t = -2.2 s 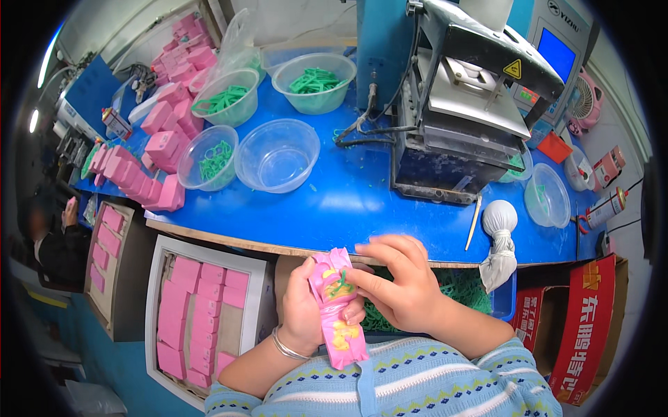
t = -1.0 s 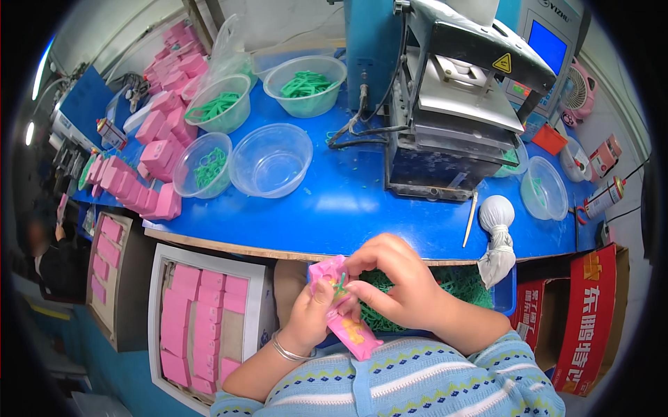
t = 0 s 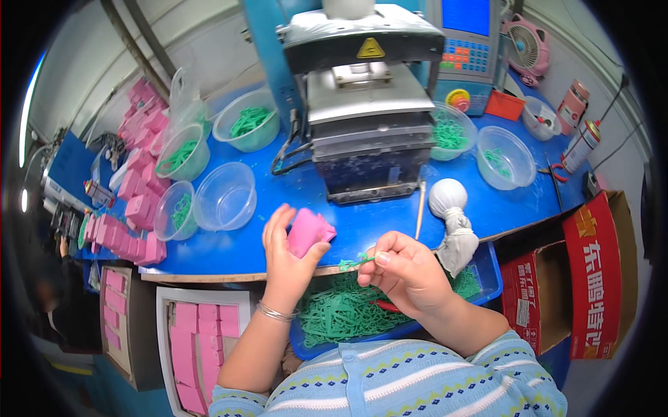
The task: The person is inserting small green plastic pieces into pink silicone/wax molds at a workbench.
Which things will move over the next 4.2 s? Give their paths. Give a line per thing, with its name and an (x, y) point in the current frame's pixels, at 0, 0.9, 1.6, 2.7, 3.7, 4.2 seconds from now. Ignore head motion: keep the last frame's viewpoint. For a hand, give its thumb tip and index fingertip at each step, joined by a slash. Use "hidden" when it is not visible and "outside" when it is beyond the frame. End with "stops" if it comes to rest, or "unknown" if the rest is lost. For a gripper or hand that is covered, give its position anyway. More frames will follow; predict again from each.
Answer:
small green plastic piece: (357, 262) (369, 313) (404, 302) (387, 312) (449, 221) (368, 289)
red-handled cutters: (387, 306) (396, 321) (405, 308) hidden (396, 289) hidden
left hand: (320, 240)/(290, 215) (364, 314)/(361, 315) (404, 308)/(400, 302) (381, 309)/(380, 298) (353, 278)/(328, 234) (369, 306)/(354, 295)
right hand: (384, 254)/(379, 251) (376, 312)/(390, 309) (417, 299)/(419, 300) (403, 291)/(402, 311) (464, 216)/(461, 228) (380, 295)/(390, 293)

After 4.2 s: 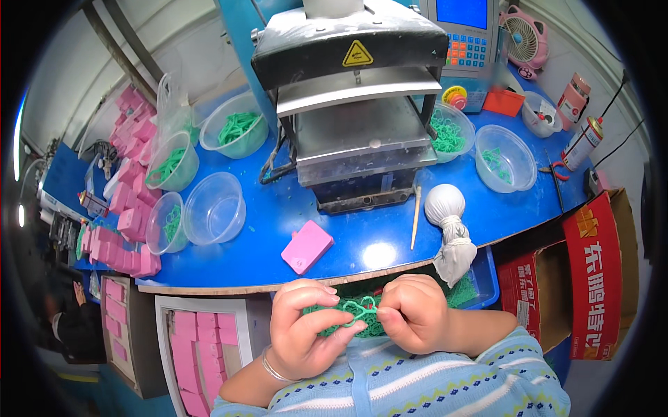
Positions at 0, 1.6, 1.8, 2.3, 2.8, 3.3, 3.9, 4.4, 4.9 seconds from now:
small green plastic piece: (360, 310) (347, 303) (344, 302) (348, 308) (346, 307) (347, 313) (345, 310) (347, 299) (350, 306)
left hand: (362, 325)/(346, 316) (345, 308)/(334, 291) (348, 309)/(338, 286) (349, 314)/(342, 300) (358, 324)/(348, 293) (348, 315)/(343, 300) (349, 314)/(341, 300) (345, 312)/(339, 299) (343, 306)/(339, 299)
right hand: (373, 316)/(383, 313) (359, 307)/(365, 301) (356, 308)/(363, 303) (353, 315)/(363, 308) (357, 312)/(362, 300) (355, 315)/(355, 302) (355, 316)/(355, 304) (356, 312)/(364, 304) (345, 316)/(348, 306)

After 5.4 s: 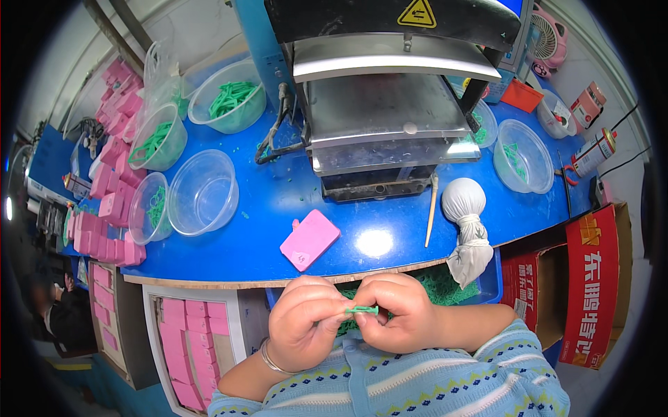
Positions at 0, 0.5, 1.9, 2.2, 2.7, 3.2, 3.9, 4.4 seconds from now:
small green plastic piece: (361, 310) (366, 309) (362, 309) (362, 307) (361, 307) (363, 308) (360, 308) (347, 293)

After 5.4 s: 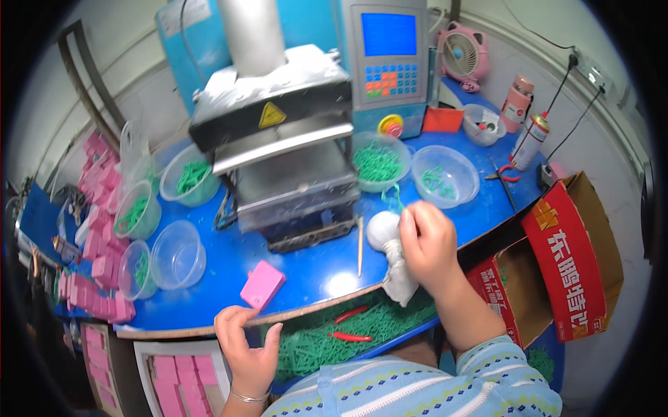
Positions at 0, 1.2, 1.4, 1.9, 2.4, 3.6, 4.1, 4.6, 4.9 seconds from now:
pink silicone mold: (263, 285) (309, 358) (308, 354) (308, 325) (299, 323) (264, 294) (204, 291) (253, 292) (292, 302)
clear plastic plate: (296, 193) (296, 193) (296, 193) (296, 193) (296, 193) (296, 193) (313, 271) (330, 277) (314, 306)
pink silicone mold: hidden (287, 149) (287, 149) hidden hidden hidden (296, 212) hidden hidden
left hand: (278, 329)/(253, 316) (270, 322)/(324, 324) (267, 321)/(326, 319) (294, 318)/(286, 306) (290, 311)/(284, 300) (269, 308)/(249, 271) (238, 312)/(182, 273) (271, 315)/(232, 273) (308, 327)/(293, 306)
right hand: (404, 215)/(407, 223) (318, 335)/(321, 322) (313, 336)/(313, 326) (309, 321)/(306, 306) (307, 324)/(301, 306) (326, 237)/(316, 223) (379, 290)/(336, 284) (369, 315)/(344, 290) (345, 344)/(319, 328)

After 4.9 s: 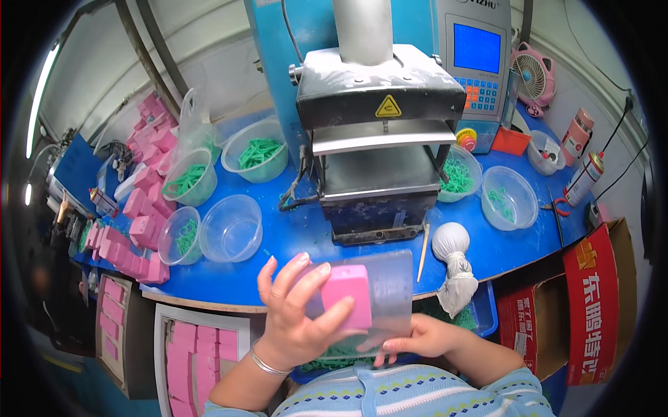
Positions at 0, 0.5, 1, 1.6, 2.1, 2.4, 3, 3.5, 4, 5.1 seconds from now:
pink silicone mold: (347, 296) (340, 277) (399, 182) hidden hidden hidden hidden hidden hidden hidden
clear plastic plate: (363, 302) (357, 297) (378, 264) (373, 187) (392, 187) (396, 184) (376, 190) stops
pink silicone mold: hidden hidden (311, 274) (311, 276) (215, 348) (219, 379) (206, 368) stops
left hand: (357, 324)/(352, 301) (360, 322)/(336, 273) (327, 282)/(299, 256) (330, 288)/(299, 257) (235, 347)/(209, 336) (234, 385)/(211, 373) (295, 401)/(279, 385) (292, 386)/(268, 384) (289, 375)/(270, 377) (289, 385)/(270, 389)
right hand: (384, 345)/(360, 325) (382, 347)/(359, 333) (478, 269)/(423, 243) (454, 187)/(426, 206) (470, 180)/(449, 199) (468, 178)/(450, 195) (453, 365)/(466, 362) (474, 361)/(488, 338) (469, 353)/(482, 348) (479, 347)/(487, 340)

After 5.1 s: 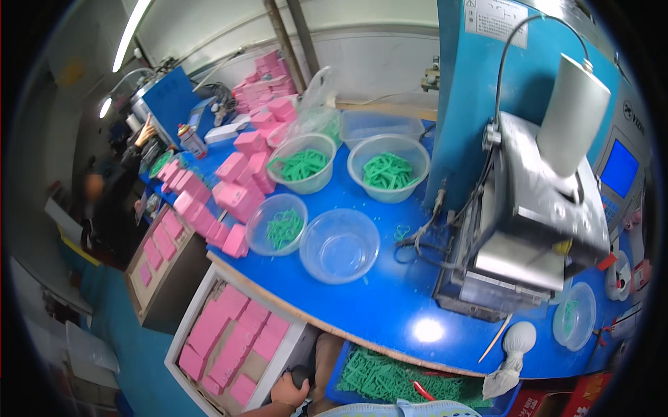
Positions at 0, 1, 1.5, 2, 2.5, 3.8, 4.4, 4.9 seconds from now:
pink silicone mold: hidden hidden hidden (407, 394) (427, 390) (386, 416) (385, 413) (384, 409)
left hand: (310, 382)/(289, 376) (229, 356)/(228, 354) (253, 362)/(245, 356) (370, 406)/(407, 367) (423, 399)/(431, 372) (383, 369)/(410, 391) (377, 364)/(409, 385) (378, 362)/(412, 374)
right hand: outside/(483, 416) (467, 416)/(468, 413) outside/(414, 414) (393, 402)/(406, 396) (426, 401)/(417, 397) outside/(405, 388) (399, 416)/(401, 395) (405, 401)/(404, 392)

